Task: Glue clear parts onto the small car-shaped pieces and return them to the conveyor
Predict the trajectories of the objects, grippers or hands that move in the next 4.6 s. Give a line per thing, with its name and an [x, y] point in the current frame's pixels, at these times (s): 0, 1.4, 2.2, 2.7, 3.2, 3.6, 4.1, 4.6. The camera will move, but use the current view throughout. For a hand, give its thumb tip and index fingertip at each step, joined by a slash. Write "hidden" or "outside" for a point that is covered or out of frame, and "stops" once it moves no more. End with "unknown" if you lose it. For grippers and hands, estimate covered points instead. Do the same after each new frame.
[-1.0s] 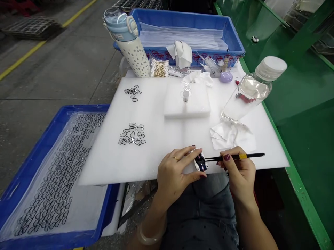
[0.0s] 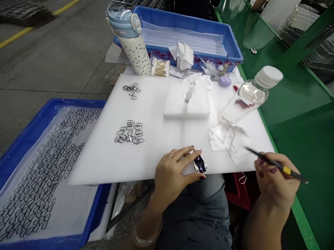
black and white toy car: [198, 162] [199, 163] [200, 165] [194, 154] stops
black tweezers with yellow band: [277, 165] [255, 128] stops
white wiping cloth: [229, 140] [229, 140] [307, 77] [273, 115] [289, 110] [306, 104] hidden hidden
clear bottle with white cap: [247, 99] [247, 99] [247, 99] [251, 109] [270, 118] [259, 112] [252, 97] [252, 97]
clear oval part with black rim: hidden hidden hidden hidden hidden hidden [132, 137] [156, 150]
left hand: [207, 175]/[200, 151] [206, 175]/[200, 153] [205, 175]/[200, 154] [192, 162]/[198, 148] [130, 133]/[133, 125] [135, 136]/[140, 132] [130, 137]/[136, 135] [154, 149]/[155, 143]
right hand: [269, 163]/[266, 156] [244, 130]/[244, 126] [316, 60]/[295, 66] [293, 90]/[283, 94] [280, 106]/[270, 106] [298, 97]/[297, 96] unknown

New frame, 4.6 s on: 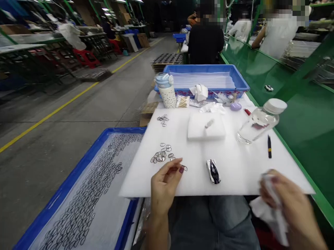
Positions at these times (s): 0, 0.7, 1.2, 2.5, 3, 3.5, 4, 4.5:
white wiping cloth: hidden [224, 198] [216, 216] [213, 185] [222, 187] [231, 172] [225, 174] [224, 174]
clear oval part with black rim: [184, 168] [216, 192] [216, 187] [201, 183] [203, 182] [213, 173] stops
left hand: [183, 168]/[183, 162] [214, 191]/[218, 175] [214, 191]/[216, 181] [201, 184]/[202, 181] [203, 184]/[203, 180] [212, 175]/[215, 170] [214, 176]/[214, 167] [211, 175]/[212, 166]

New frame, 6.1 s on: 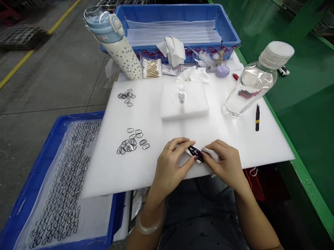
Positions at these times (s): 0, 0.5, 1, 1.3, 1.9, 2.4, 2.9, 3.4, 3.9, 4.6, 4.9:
black and white toy car: [196, 153] [196, 155] [196, 158] [193, 158] [189, 158] [294, 132] outside stops
black and white toy car: [283, 71] [283, 71] [283, 71] [283, 71] [283, 71] [283, 71] [283, 71] [317, 86] [310, 118] [185, 164] [192, 164]
white wiping cloth: [208, 151] [207, 152] [203, 167] [247, 131] stops
glue syringe: [181, 94] [181, 94] [181, 94] [181, 94] [181, 94] [181, 94] [181, 94] [181, 94] [181, 94] [186, 100] [217, 103]
left hand: [193, 154]/[196, 143] [191, 155]/[196, 145] [186, 154]/[196, 147] [186, 153]/[197, 146] [192, 156]/[191, 142] [187, 155]/[190, 146] [189, 154]/[192, 146] [190, 150]/[191, 143] [194, 157]/[196, 148] [196, 163]/[199, 150] [195, 167]/[203, 151]
right hand: [204, 152]/[203, 153] [211, 154]/[205, 152] [208, 166]/[201, 164] [211, 151]/[208, 145] [205, 157]/[197, 149] [290, 137]/[304, 123] [301, 115]/[303, 114] [296, 96]/[302, 97] [303, 122]/[314, 116] [182, 105]/[183, 103] [203, 108]/[197, 112]

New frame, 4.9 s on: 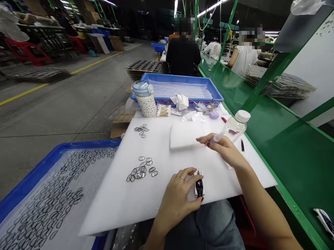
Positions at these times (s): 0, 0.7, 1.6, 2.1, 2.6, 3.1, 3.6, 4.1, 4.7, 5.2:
black and white toy car: [199, 185] [205, 177] [204, 177] [205, 181] [201, 179] [199, 176] stops
white wiping cloth: [237, 158] [237, 158] [237, 158] [237, 158] [233, 155] [231, 161] [242, 172] [236, 179] [227, 189] [199, 185]
glue syringe: [214, 139] [227, 163] [227, 167] [233, 171] [198, 129] stops
left hand: [197, 196]/[204, 178] [202, 181]/[203, 172] [201, 181]/[203, 170] [203, 185]/[203, 174] [199, 184]/[202, 171] [157, 174]/[161, 168] [152, 172]/[154, 175] [156, 180]/[157, 178] [194, 184]/[194, 181] [194, 186]/[193, 184]
right hand: [205, 142]/[200, 144] [244, 153]/[228, 173] [246, 158]/[228, 177] [244, 159]/[222, 172] [227, 147]/[225, 149] [237, 158]/[238, 164] [251, 160]/[249, 172] unknown

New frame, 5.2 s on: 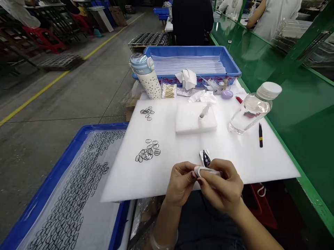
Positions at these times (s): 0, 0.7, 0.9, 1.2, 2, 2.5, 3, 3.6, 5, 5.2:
white wiping cloth: [206, 172] [225, 159] [219, 162] [218, 163] [211, 177] [214, 177] [223, 163] [220, 165] [216, 169] [215, 167]
clear oval part with black rim: [195, 173] [198, 175] [199, 175] [198, 174] [203, 173] [205, 173] [207, 164] stops
left hand: [199, 174]/[198, 170] [201, 178]/[199, 172] [200, 177]/[199, 171] [199, 178]/[197, 171] [206, 174]/[201, 169] [207, 173]/[203, 168] [205, 166]/[208, 162] [207, 166]/[209, 161] [203, 168]/[206, 158] [202, 167]/[206, 158]
right hand: [207, 177]/[199, 173] [229, 161]/[224, 162] [223, 162]/[218, 164] [222, 163]/[218, 166] [215, 179]/[211, 178] [217, 179]/[212, 176] [222, 159]/[220, 160] [216, 161]/[217, 162] [220, 169]/[217, 166] [219, 169]/[215, 165]

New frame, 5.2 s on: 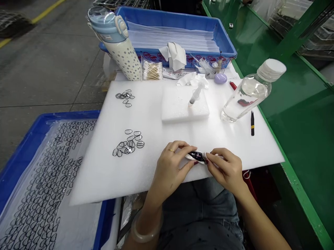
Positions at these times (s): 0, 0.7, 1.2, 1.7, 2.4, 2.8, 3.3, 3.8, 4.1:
white wiping cloth: [206, 157] [207, 166] [208, 155] [207, 157] [213, 158] [208, 158] [205, 152] [207, 161] [216, 161]
right hand: [210, 159]/[206, 156] [211, 168]/[206, 165] [212, 159]/[207, 155] [208, 159]/[205, 156] [216, 159]/[213, 157] [212, 161]/[207, 158] [210, 158]/[205, 152] [209, 166]/[203, 161] [221, 161]/[215, 157]

